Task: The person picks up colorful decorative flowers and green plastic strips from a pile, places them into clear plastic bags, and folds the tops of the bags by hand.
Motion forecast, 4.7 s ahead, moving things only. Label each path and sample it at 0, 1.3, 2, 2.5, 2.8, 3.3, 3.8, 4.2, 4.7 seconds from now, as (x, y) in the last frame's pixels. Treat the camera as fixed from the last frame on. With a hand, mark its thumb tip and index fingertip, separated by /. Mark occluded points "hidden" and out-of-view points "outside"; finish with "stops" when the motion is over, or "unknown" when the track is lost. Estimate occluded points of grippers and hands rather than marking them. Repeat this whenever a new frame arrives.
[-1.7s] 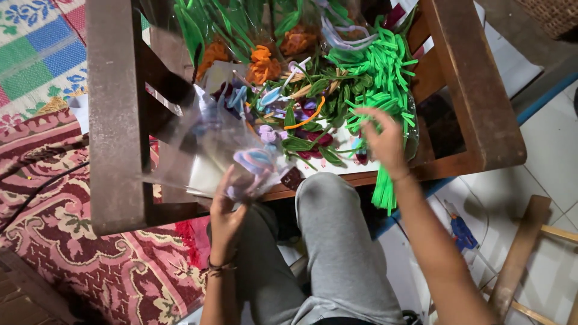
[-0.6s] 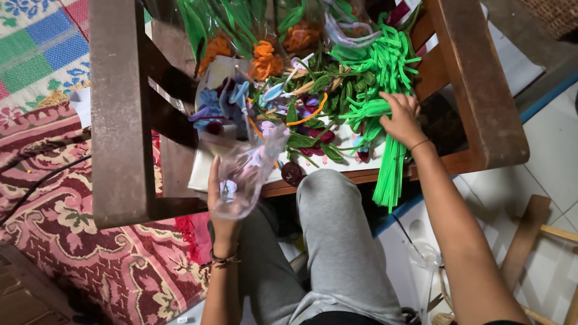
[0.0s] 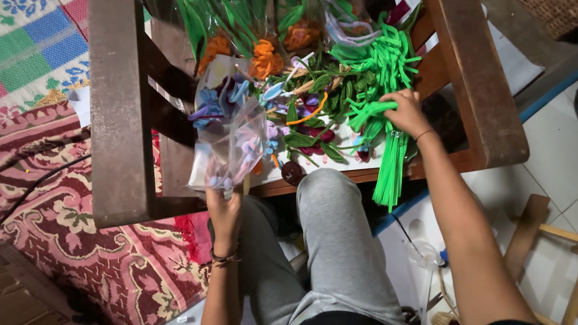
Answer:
clear bag of lilac and blue petals: (232, 152) (204, 134) (192, 144) (192, 144) (191, 144) (186, 141) (186, 144) (230, 151) (248, 161)
bunch of green pipe-cleaner leaves: (373, 110) (409, 75) (402, 83) (394, 80) (385, 86) (384, 87) (382, 93) (377, 113) (363, 150)
left hand: (244, 182)/(219, 161) (237, 181)/(208, 159) (230, 180)/(199, 163) (231, 179)/(201, 163) (230, 180)/(199, 163) (216, 185)/(185, 169) (199, 185)/(173, 173) (200, 186)/(188, 169) (209, 193)/(202, 169)
right hand: (387, 114)/(382, 101) (402, 96)/(408, 79) (417, 82)/(404, 79) (405, 85)/(406, 81) (394, 91)/(399, 81) (395, 92)/(397, 82) (396, 98)/(397, 87) (399, 115)/(393, 104) (384, 151)/(375, 134)

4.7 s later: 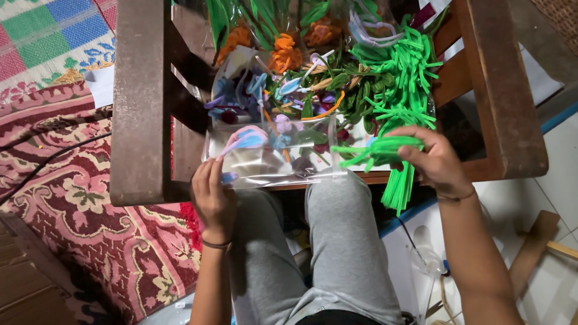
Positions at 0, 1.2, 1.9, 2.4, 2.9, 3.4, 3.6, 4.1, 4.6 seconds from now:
clear bag of lilac and blue petals: (266, 152) (267, 159) (257, 143) (234, 132) (264, 127) (275, 137) (275, 142) (272, 138) outside
bunch of green pipe-cleaner leaves: (381, 150) (363, 159) (405, 110) (400, 121) stops
left hand: (226, 180)/(221, 156) (235, 186)/(227, 157) (224, 174)/(219, 154) (241, 171)/(235, 159) (269, 180)/(264, 157) (272, 180)/(264, 156) (254, 167)/(256, 158) (250, 148)/(270, 154) (251, 174)/(250, 160)
right hand: (402, 152)/(394, 135) (372, 163)/(368, 150) (413, 119)/(415, 104) (397, 124)/(409, 104) (313, 177)/(310, 138) (309, 170)/(309, 156) (309, 173)/(308, 158) (316, 164)/(315, 157) (410, 25)/(418, 3)

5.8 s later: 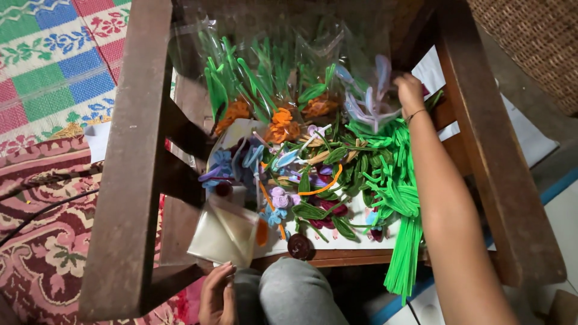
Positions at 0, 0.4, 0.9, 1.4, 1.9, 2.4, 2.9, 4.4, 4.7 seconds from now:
clear plastic bag: hidden hidden (230, 243) (224, 236) (222, 230) (235, 232) (281, 240) (286, 247) (285, 250)
left hand: (231, 287)/(229, 270) (234, 290)/(232, 272) (237, 295)/(236, 283) (234, 300)/(237, 285) (228, 311)/(232, 294) (238, 300)/(232, 287) (221, 279)/(234, 242) (279, 292)/(288, 259) (277, 303)/(294, 268)
right hand: (398, 80)/(399, 73) (411, 69)/(409, 65) (334, 143)/(324, 131) (246, 257)/(228, 244) (238, 251)/(236, 252) (256, 245)/(250, 249) (308, 280)/(306, 274) (296, 312)/(291, 284) (296, 296)/(302, 267)

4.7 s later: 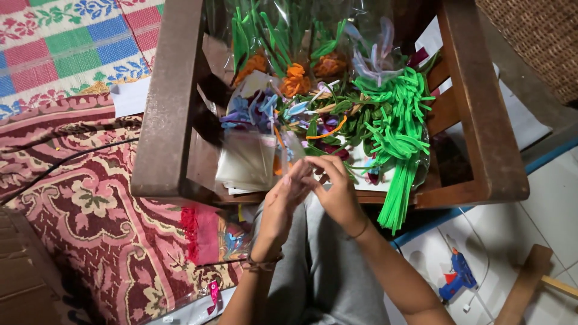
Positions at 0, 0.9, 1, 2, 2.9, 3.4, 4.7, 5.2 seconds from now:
clear plastic bag: (294, 158) (290, 165) (291, 161) (314, 180) (297, 167) (310, 178) (318, 176) (295, 192)
left hand: (288, 175)/(301, 160) (299, 183)/(292, 184) (311, 190)/(302, 188) (309, 194)/(314, 177) (325, 203)/(331, 177) (326, 208)/(331, 182) (320, 231)/(324, 220) (269, 189)/(263, 150)
right hand: (302, 178)/(308, 155) (293, 201)/(306, 169) (296, 195)/(305, 170) (315, 216)/(302, 203) (335, 227)/(331, 211) (346, 216)/(338, 188) (331, 203)/(354, 164) (344, 226)/(349, 185)

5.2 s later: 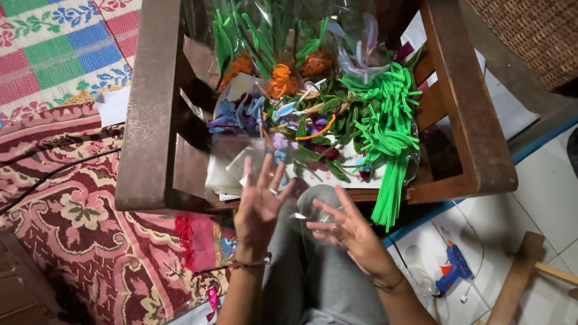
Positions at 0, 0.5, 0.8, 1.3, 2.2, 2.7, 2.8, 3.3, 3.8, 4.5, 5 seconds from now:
clear plastic bag: (284, 194) (295, 203) (290, 206) (296, 212) (282, 199) (281, 194) (279, 194) (272, 189) (267, 184) stops
bunch of green pipe-cleaner leaves: (390, 142) (390, 142) (390, 142) (390, 142) (390, 142) (390, 142) (390, 142) (392, 142) (400, 137) stops
green pipe-cleaner leaf: hidden hidden hidden hidden hidden hidden hidden hidden (405, 141) (408, 138) (382, 176)
left hand: (254, 193)/(249, 154) (255, 181)/(249, 168) (256, 181)/(243, 158) (270, 218)/(278, 165) (265, 191)/(271, 156) (276, 196)/(287, 161) (271, 188)/(283, 159) (236, 177)/(268, 159) (233, 172)/(264, 155) (233, 172)/(263, 155) (231, 168)/(260, 152)
right hand: (332, 227)/(336, 185) (337, 235)/(343, 189) (337, 235)/(338, 192) (348, 224)/(340, 183) (321, 241)/(313, 223) (304, 253)/(310, 208) (315, 242)/(314, 219) (381, 151)/(394, 138) (412, 151)/(419, 141) (409, 144)/(408, 145) (393, 195)/(391, 174)

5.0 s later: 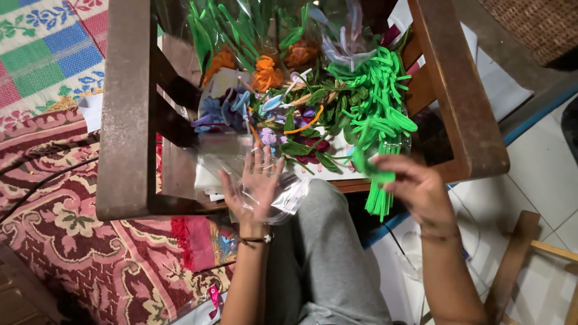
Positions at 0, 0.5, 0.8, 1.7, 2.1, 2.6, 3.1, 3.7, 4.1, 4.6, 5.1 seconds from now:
clear plastic bag: (259, 183) (255, 181) (266, 182) (257, 173) (261, 160) (268, 154) (277, 152) (275, 145) (273, 123) (287, 107) (299, 129)
green pipe-cleaner leaf: (370, 169) (325, 216) (289, 202) (266, 179) (273, 163) (272, 159) (278, 153) (277, 145) (273, 120) (290, 106) (306, 128)
green pipe-cleaner leaf: hidden hidden hidden hidden hidden hidden (384, 130) (390, 127) (387, 122) (354, 160) (306, 138)
left hand: (216, 171)/(246, 152) (226, 171)/(249, 149) (245, 172)/(267, 151) (244, 173)/(269, 150) (262, 173)/(284, 182) (261, 169)/(279, 177) (271, 164)/(297, 146) (267, 155)/(279, 134) (260, 128)/(277, 139) (276, 115)/(297, 96) (295, 137)/(317, 135)
right hand: (382, 188)/(380, 166) (349, 228)/(339, 211) (309, 220)/(301, 200) (304, 218)/(280, 206) (310, 204)/(289, 192) (375, 157)/(370, 147) (394, 142)/(409, 122) (401, 136)/(409, 122) (407, 145)/(408, 133) (375, 188)/(372, 173) (339, 164)/(317, 154)

